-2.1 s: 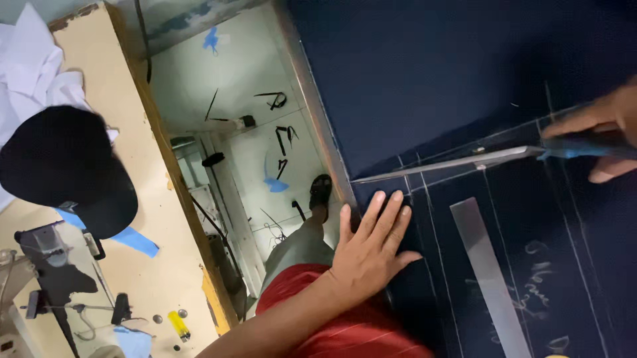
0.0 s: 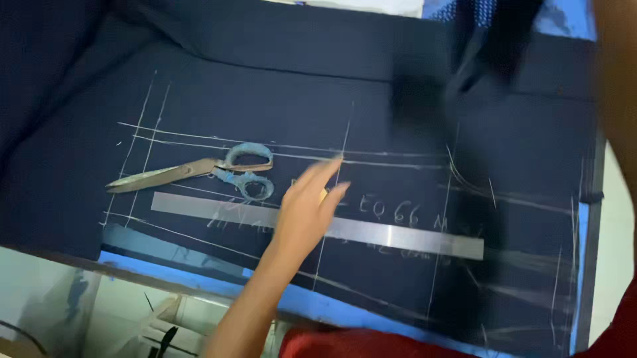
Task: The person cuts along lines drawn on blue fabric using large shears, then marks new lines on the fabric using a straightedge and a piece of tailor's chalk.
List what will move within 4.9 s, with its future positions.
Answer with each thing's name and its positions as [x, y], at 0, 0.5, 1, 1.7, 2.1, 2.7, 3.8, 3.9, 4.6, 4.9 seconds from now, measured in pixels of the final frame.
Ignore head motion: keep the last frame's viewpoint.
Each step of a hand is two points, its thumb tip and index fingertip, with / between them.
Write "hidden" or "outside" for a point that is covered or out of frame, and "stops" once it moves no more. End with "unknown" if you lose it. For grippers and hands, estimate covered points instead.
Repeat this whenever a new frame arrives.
large shears with blue handles: [207, 169] [207, 169] [196, 172] [154, 279] outside [79, 294] [83, 247] [90, 235] [96, 222] [100, 221]
large navy blue fabric: [299, 129] [299, 129] [299, 129] [299, 129] [158, 151] [188, 137] stops
dark fabric offcut: [493, 40] [454, 4] stops
left hand: [343, 189]/[339, 159] [190, 240]/[189, 233] [84, 203]/[71, 179] [91, 173]/[89, 147] [93, 253]/[91, 239] [74, 244]/[72, 246] [111, 145]/[116, 113] [116, 139]/[117, 101] stops
right hand: [460, 30]/[474, 37] [349, 65]/[349, 40] [257, 181]/[228, 155] [158, 326]/[177, 319] outside [43, 331]/[75, 316] [50, 293]/[56, 294] [57, 277]/[66, 279] [68, 261]/[77, 261] [65, 278]/[77, 258]

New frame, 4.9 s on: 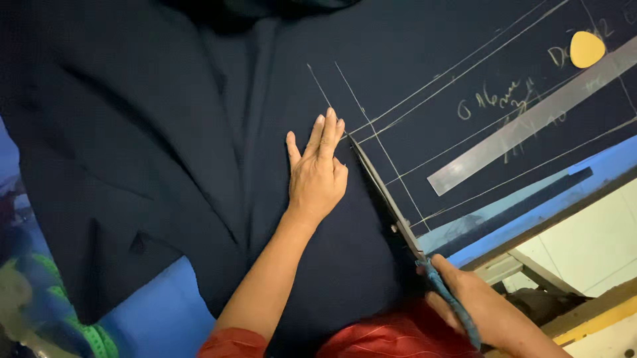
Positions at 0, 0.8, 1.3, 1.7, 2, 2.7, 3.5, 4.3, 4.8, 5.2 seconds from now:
large shears with blue handles: [412, 241] [504, 201] outside outside outside outside outside outside outside outside
left hand: [335, 162]/[330, 114] [409, 140]/[390, 100] [475, 135]/[464, 91] outside outside outside outside outside outside outside
right hand: [444, 307]/[425, 287] [524, 259]/[499, 232] outside outside outside outside outside outside outside outside

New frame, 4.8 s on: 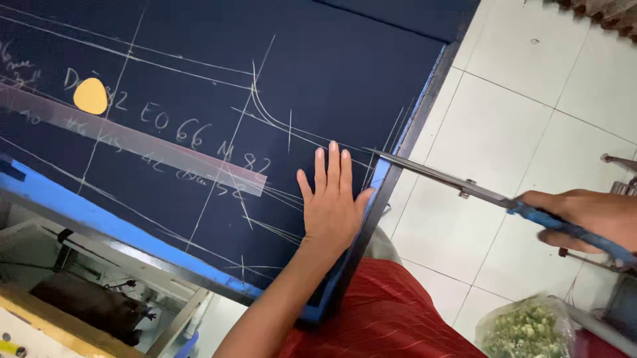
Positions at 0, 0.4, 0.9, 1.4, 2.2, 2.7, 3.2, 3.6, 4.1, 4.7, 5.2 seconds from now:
large shears with blue handles: [496, 199] [473, 185] [478, 184] [445, 169] [395, 154] [369, 163] [357, 191] [339, 198] [317, 199] [279, 201] [272, 200]
left hand: [372, 189]/[345, 151] [373, 189]/[344, 150] [374, 186]/[344, 150] [374, 187]/[341, 147] [373, 188]/[338, 150] [255, 135]/[252, 128] [251, 129]/[240, 88] [249, 130]/[246, 93] [248, 121]/[244, 82] [247, 123]/[248, 83] [249, 124]/[252, 86]
right hand: [546, 233]/[522, 216] [517, 214]/[498, 204] [521, 215]/[498, 201] [489, 191]/[477, 187] [436, 186]/[429, 182] [404, 196]/[401, 193] [380, 236]/[376, 229] [353, 243]/[343, 234] [321, 251]/[318, 241] [258, 257]/[257, 238] [255, 246]/[259, 234]

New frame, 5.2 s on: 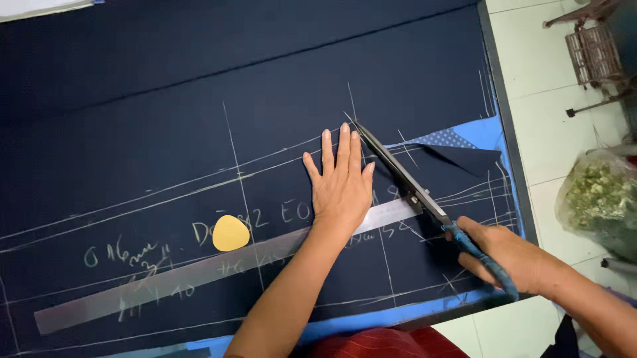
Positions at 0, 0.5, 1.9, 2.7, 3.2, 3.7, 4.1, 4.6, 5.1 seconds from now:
large shears with blue handles: [436, 211] [446, 208] [440, 97] [376, 113] [370, 109] [348, 119] [293, 140] [244, 156] [212, 167]
left hand: [372, 165]/[353, 134] [374, 164]/[356, 133] [408, 179]/[368, 146] [410, 177]/[369, 142] [398, 178]/[364, 143] [155, 221]/[90, 226] [159, 220]/[92, 222] [158, 224]/[90, 224] [153, 225]/[96, 224]
right hand: [464, 255]/[447, 245] [482, 247]/[457, 232] [484, 95]/[460, 94] [430, 117]/[392, 112] [416, 115]/[386, 102] [381, 109]/[362, 113] [334, 151]/[312, 144] [281, 172]/[263, 162] [249, 180]/[246, 173]

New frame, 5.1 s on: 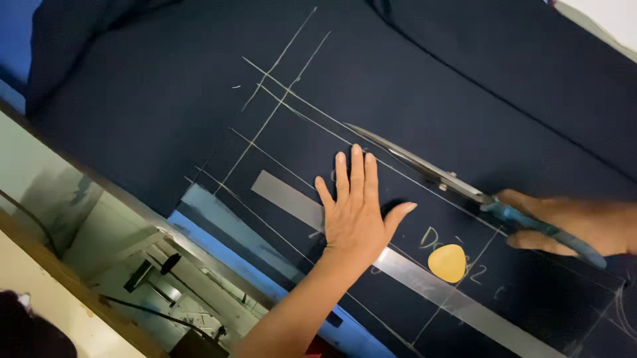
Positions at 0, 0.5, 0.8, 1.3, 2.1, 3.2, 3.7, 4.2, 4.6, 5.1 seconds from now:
large shears with blue handles: [474, 195] [452, 181] [435, 171] [400, 153] [375, 153] [398, 144] [410, 116] [414, 111] [493, 270] [489, 294]
left hand: [410, 202]/[367, 155] [311, 123]/[274, 87] [312, 125]/[267, 84] [313, 126]/[267, 84] [311, 126]/[269, 85] [247, 97]/[221, 71] [270, 104]/[234, 65] [264, 95]/[237, 61] [320, 116]/[303, 90] [503, 330]/[499, 296]
right hand: [508, 242]/[500, 230] [490, 228]/[470, 213] [469, 207]/[449, 196] [432, 194]/[425, 180] [403, 193]/[385, 181] [426, 184]/[402, 170] [449, 137]/[430, 143] [467, 152]/[449, 126] [485, 327]/[506, 303] [444, 351]/[449, 318]

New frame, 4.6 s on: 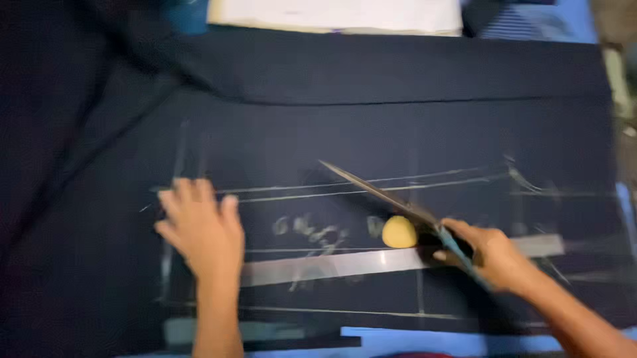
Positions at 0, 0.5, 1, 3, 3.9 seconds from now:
large shears with blue handles: [418, 216] [424, 235] outside hidden hidden
yellow tailor's chalk: [399, 232] [399, 232] [399, 232] [399, 232] [367, 235]
left hand: [224, 191]/[197, 180] [444, 254]/[429, 232] outside/[101, 350] unknown
right hand: [439, 258]/[440, 232] [428, 297]/[416, 271] [206, 337]/[185, 324] [184, 304]/[174, 292] [356, 242]/[366, 227]

